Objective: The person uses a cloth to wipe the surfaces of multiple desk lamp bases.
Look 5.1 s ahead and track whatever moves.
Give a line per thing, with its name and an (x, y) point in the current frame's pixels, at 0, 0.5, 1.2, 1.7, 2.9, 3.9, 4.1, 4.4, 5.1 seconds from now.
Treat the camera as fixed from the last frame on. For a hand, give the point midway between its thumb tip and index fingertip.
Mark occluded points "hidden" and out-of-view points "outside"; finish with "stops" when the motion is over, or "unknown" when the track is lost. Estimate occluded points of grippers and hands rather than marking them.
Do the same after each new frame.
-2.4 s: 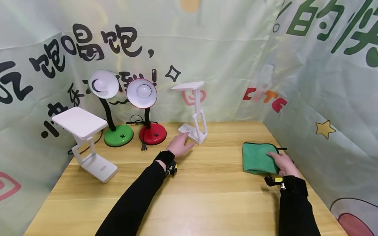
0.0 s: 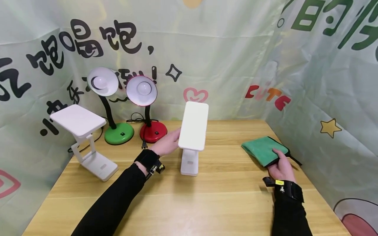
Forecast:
narrow white folding desk lamp: (193, 131) (197, 129) (196, 127) (190, 119) stops
green cloth with black trim: (264, 150) (239, 140) (195, 157) (195, 157) (191, 152) (195, 163) (192, 158) (190, 153) (198, 167)
right hand: (281, 148) (245, 140) (195, 166) (196, 167) (194, 160) (204, 171) (200, 164) (198, 158) (208, 175)

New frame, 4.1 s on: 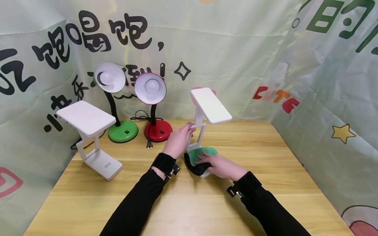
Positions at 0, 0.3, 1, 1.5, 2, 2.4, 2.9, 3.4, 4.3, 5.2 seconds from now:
green cloth with black trim: (200, 159) (198, 154) (206, 168) (200, 161) (197, 154) (203, 165) (206, 168) (196, 154) (205, 166) (199, 157)
right hand: (208, 165) (206, 160) (217, 177) (208, 167) (204, 160) (212, 172) (214, 172) (206, 156) (213, 172) (207, 164)

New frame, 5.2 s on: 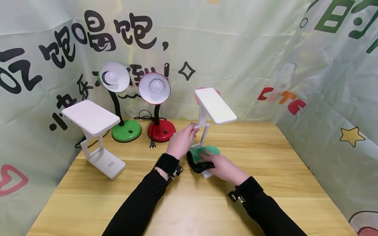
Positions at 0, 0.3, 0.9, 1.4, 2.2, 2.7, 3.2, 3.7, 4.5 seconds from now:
green cloth with black trim: (202, 158) (210, 171) (203, 157) (203, 160) (205, 163) (201, 155) (210, 171) (205, 163) (205, 166)
right hand: (211, 165) (220, 179) (204, 165) (208, 168) (209, 171) (204, 162) (216, 181) (208, 172) (210, 177)

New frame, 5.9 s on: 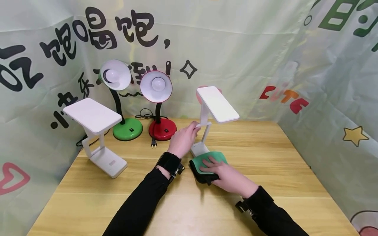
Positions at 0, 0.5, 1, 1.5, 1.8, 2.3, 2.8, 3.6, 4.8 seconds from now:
green cloth with black trim: (207, 166) (209, 168) (202, 154) (208, 165) (211, 168) (205, 155) (208, 161) (205, 159) (209, 167)
right hand: (212, 175) (215, 177) (206, 162) (218, 174) (219, 176) (207, 162) (212, 169) (211, 165) (219, 173)

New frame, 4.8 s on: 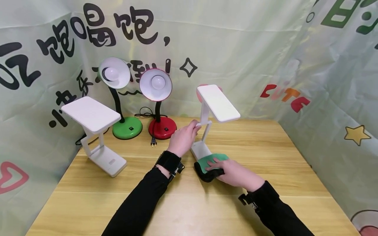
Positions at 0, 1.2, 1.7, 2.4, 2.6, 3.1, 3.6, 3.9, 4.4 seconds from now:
green cloth with black trim: (210, 166) (217, 167) (228, 151) (223, 161) (231, 171) (220, 159) (222, 160) (233, 170) (220, 157)
right hand: (219, 173) (225, 173) (234, 146) (220, 154) (226, 162) (220, 152) (220, 154) (231, 167) (218, 150)

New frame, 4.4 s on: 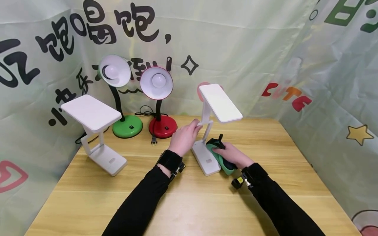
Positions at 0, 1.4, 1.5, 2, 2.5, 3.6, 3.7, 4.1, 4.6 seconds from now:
green cloth with black trim: (221, 157) (213, 177) (210, 178) (223, 172) (210, 178) (222, 171) (219, 173) (228, 165) (212, 160)
right hand: (219, 149) (219, 181) (218, 182) (231, 178) (219, 184) (230, 176) (227, 178) (234, 169) (215, 167)

